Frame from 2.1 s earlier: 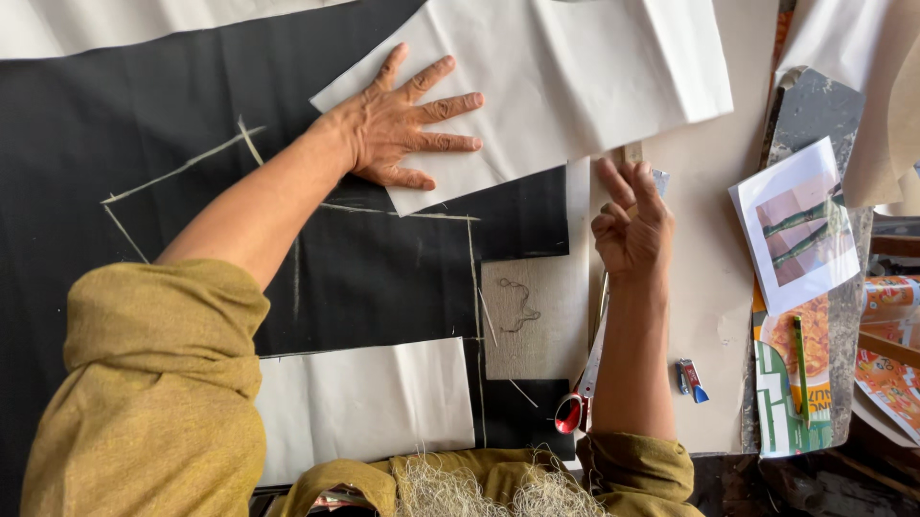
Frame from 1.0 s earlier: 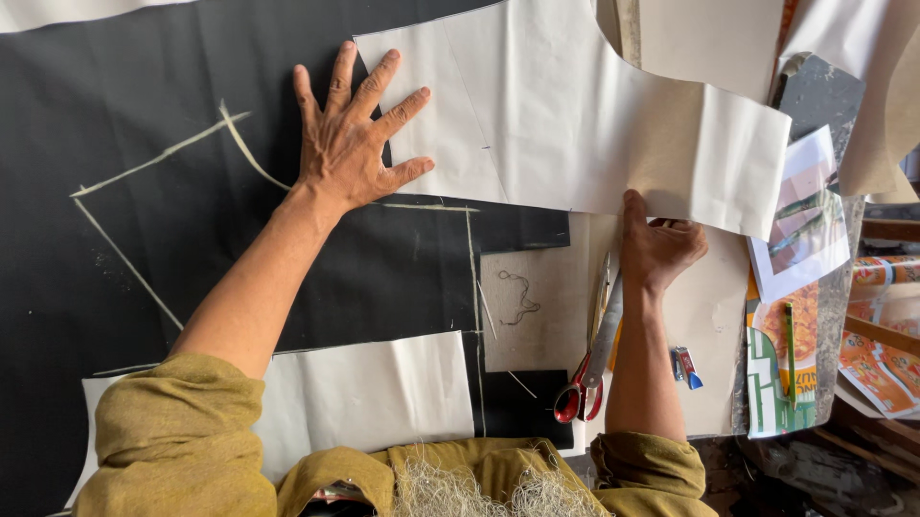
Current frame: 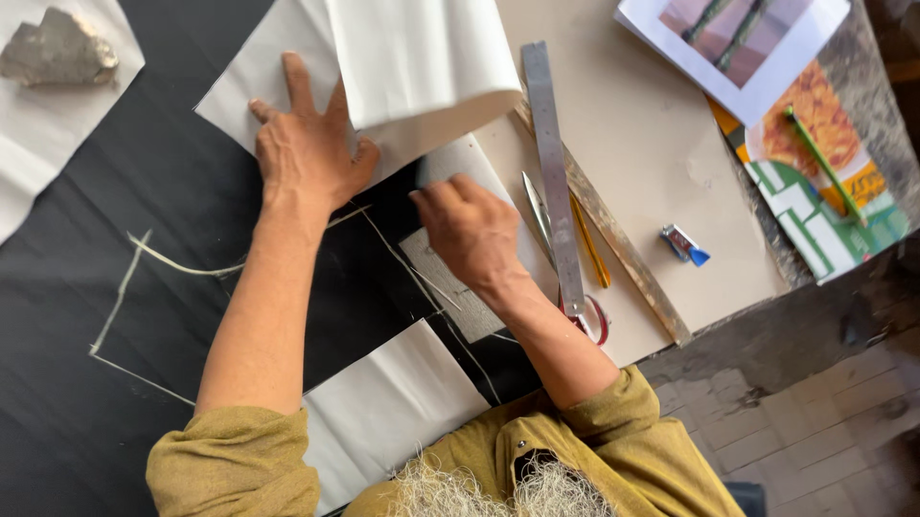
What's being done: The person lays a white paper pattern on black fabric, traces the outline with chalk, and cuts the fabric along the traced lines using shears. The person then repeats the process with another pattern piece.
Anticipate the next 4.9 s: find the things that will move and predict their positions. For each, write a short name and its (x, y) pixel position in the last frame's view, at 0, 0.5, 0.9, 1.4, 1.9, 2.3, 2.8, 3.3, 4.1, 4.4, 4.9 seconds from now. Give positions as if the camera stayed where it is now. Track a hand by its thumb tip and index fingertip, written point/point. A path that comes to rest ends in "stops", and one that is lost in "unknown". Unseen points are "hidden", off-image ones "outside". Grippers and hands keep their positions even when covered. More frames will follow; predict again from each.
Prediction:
white paper trouser pattern piece: (395, 79) (353, 64) (400, 51) (427, 29) (456, 39) (441, 57) (437, 54) (444, 61) (446, 45) (439, 42) (436, 57)
left hand: (366, 142)/(346, 61) (368, 144)/(342, 90) (377, 136)/(350, 57) (408, 134)/(363, 63) (405, 138)/(360, 67) (341, 178)/(276, 96) (350, 187)/(284, 109) (338, 189)/(272, 115) (336, 183)/(270, 105) (348, 168)/(310, 90) (342, 175)/(409, 116)
right hand: (414, 198)/(429, 196) (461, 178)/(475, 158) (440, 133)/(450, 73) (463, 127)/(483, 68) (419, 138)/(401, 100) (422, 138)/(404, 103) (424, 145)/(407, 110) (432, 140)/(418, 103) (432, 130)/(415, 98) (441, 123)/(424, 88) (519, 96)/(526, 71)

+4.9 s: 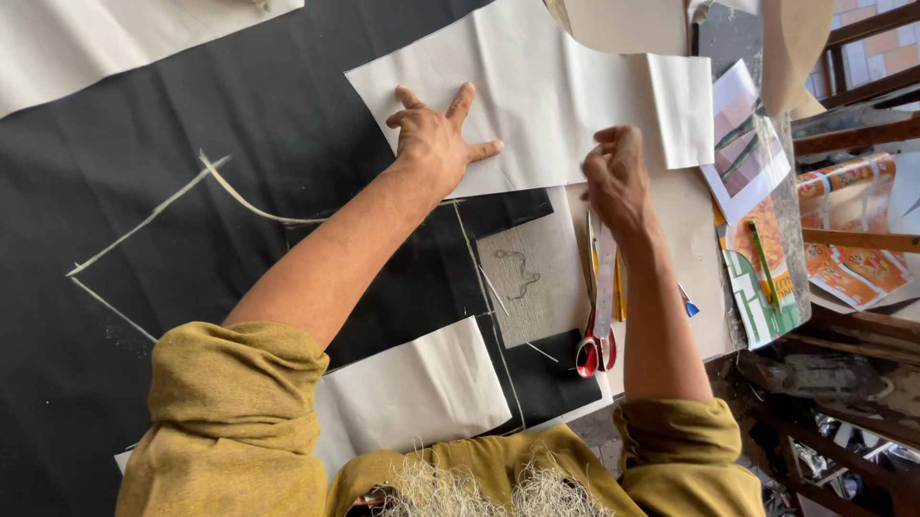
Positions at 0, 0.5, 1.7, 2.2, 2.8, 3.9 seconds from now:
pale yellow tailor's chalk: hidden (447, 201) (447, 203) (543, 191) (515, 190) (517, 183)
left hand: (420, 172)/(494, 144) (425, 185)/(493, 147) (423, 170)/(492, 150) (423, 176)/(497, 150) (418, 189)/(427, 127) (423, 176)/(429, 115)
right hand: (592, 159)/(597, 143) (454, 207)/(449, 195) (456, 207)/(456, 192) (548, 194)/(546, 188) (522, 195)/(520, 191) (520, 187)/(522, 185)

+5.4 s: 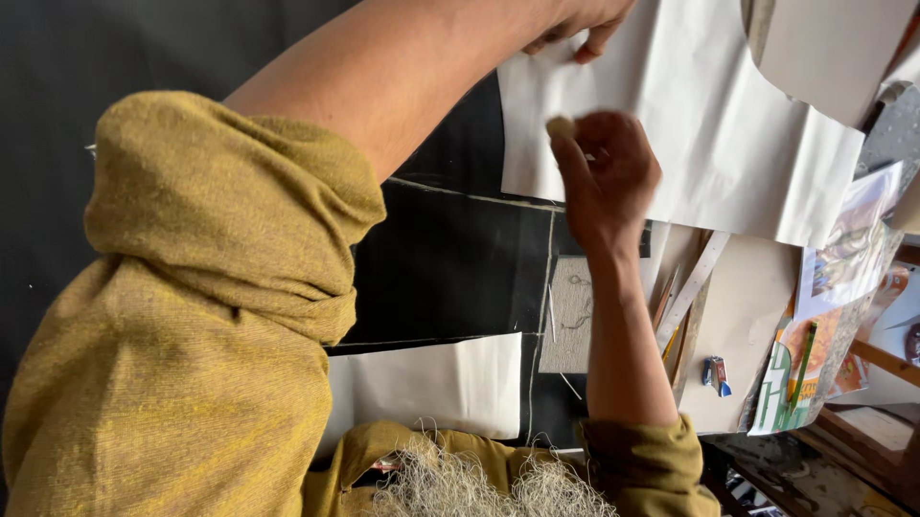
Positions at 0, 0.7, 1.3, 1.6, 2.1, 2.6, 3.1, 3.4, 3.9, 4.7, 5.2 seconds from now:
white paper trouser pattern piece: (676, 122) (684, 119) (681, 123) (677, 115) (657, 109) (655, 123) (652, 117) (664, 121) (664, 118) (664, 104) (665, 109)
pale yellow tailor's chalk: (559, 129) hidden hidden hidden (500, 189) hidden hidden hidden hidden hidden hidden
left hand: (554, 47)/(565, 37) (550, 51)/(581, 36) (549, 61)/(591, 43) (543, 57)/(593, 40) (525, 73)/(584, 51) (510, 63)/(583, 25) (505, 149)/(524, 51) (510, 147)/(529, 51) (516, 148)/(536, 50) (554, 106)/(574, 28) (568, 132)/(582, 49)
right hand: (558, 131)/(577, 131) (519, 41)/(527, 31) (521, 34)/(535, 56) (517, 95)/(536, 80) (510, 201)/(524, 187) (623, 179)/(628, 168) (592, 176)/(610, 170) (596, 175)/(617, 169) (599, 173)/(621, 167) (599, 164)/(616, 158) (607, 164)/(617, 156)

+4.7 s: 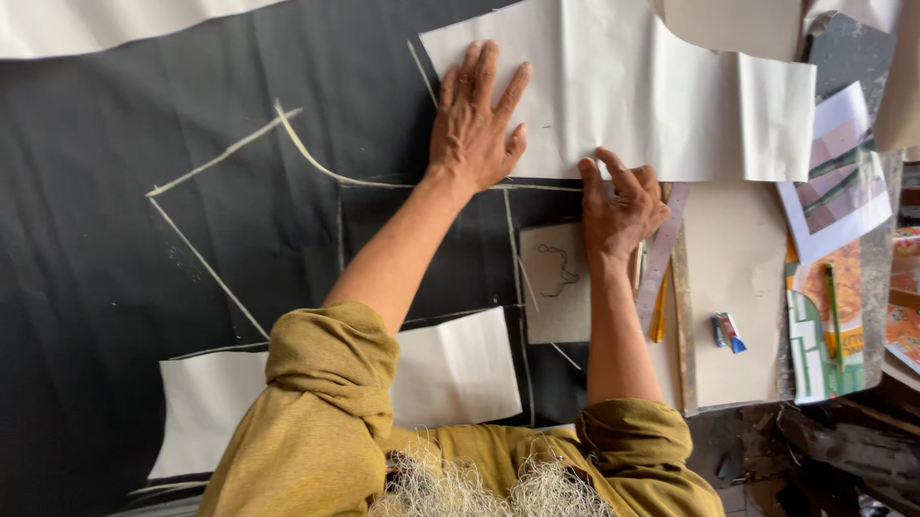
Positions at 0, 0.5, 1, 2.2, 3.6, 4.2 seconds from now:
white paper trouser pattern piece: (625, 98) (630, 103) (628, 98) (615, 75) (644, 88) (639, 96)
pale yellow tailor's chalk: hidden hidden hidden (417, 32) outside outside
left hand: (528, 123)/(527, 56) (542, 140)/(538, 70) (536, 132)/(532, 63) (566, 135)/(545, 77) (551, 140)/(554, 69) (552, 141)/(551, 74)
right hand: (582, 164)/(598, 156) (587, 161)/(595, 153) (590, 166)/(596, 158) (418, 26)/(409, 18) outside outside

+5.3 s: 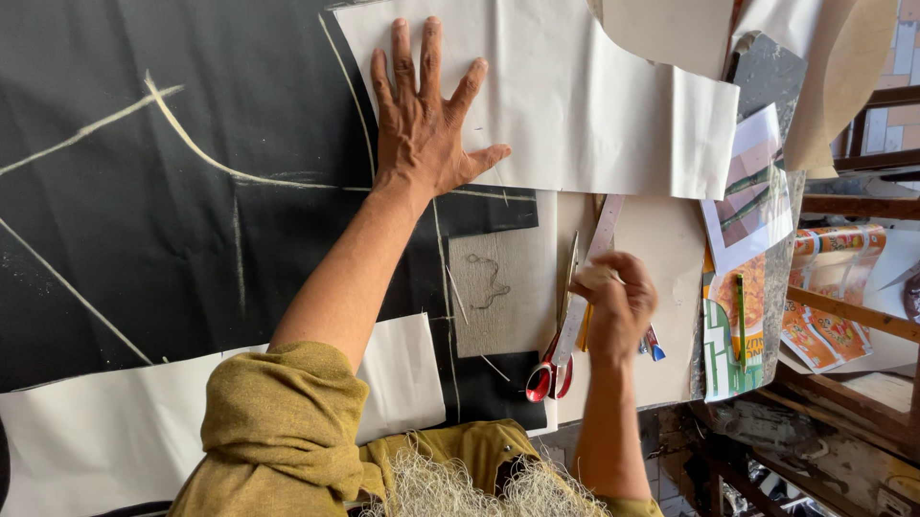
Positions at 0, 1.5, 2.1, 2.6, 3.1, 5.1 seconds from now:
white paper trouser pattern piece: (553, 103) (321, 9) (321, 2) outside stops
flat steel ruler: (599, 244) (542, 204) (504, 124) (492, 120) (493, 117) (502, 132)
left hand: (508, 153)/(489, 55) outside unknown
right hand: (594, 270)/(591, 260) (568, 258)/(564, 252) (533, 181)/(530, 177) (519, 168)/(517, 162) (521, 217)/(542, 199) (533, 241)/(535, 226)

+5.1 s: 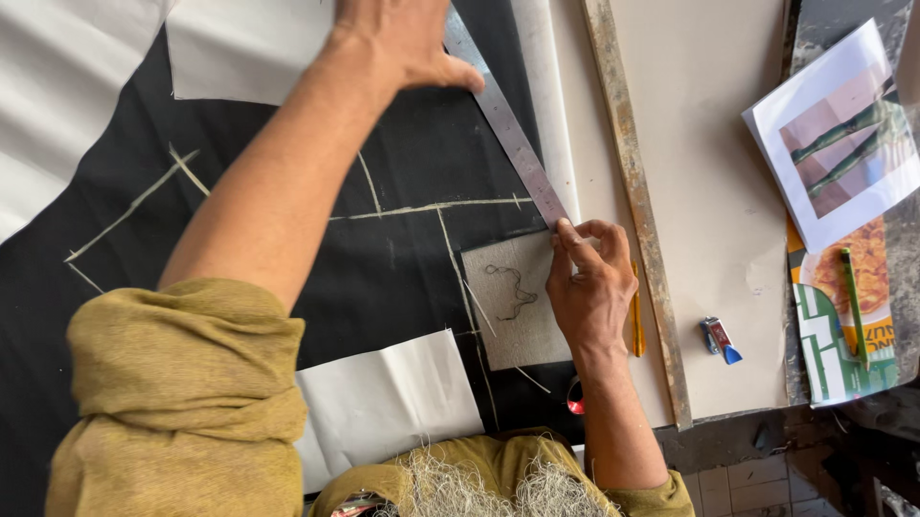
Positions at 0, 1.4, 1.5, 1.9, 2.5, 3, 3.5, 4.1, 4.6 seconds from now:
pale yellow tailor's chalk: hidden hidden hidden hidden hidden hidden (583, 203) (548, 184) (538, 191)
flat steel ruler: (506, 126) (502, 122) (502, 122) (506, 124) (505, 121) (511, 125) (528, 146) (537, 141) (539, 145)
right hand: (559, 237)/(559, 221) (557, 237)/(557, 222) (556, 237)/(557, 221) (557, 238)/(557, 220) (557, 234)/(557, 219) (557, 235)/(559, 218) (566, 216)/(579, 178) (548, 185)/(557, 168) (541, 192)/(546, 178)

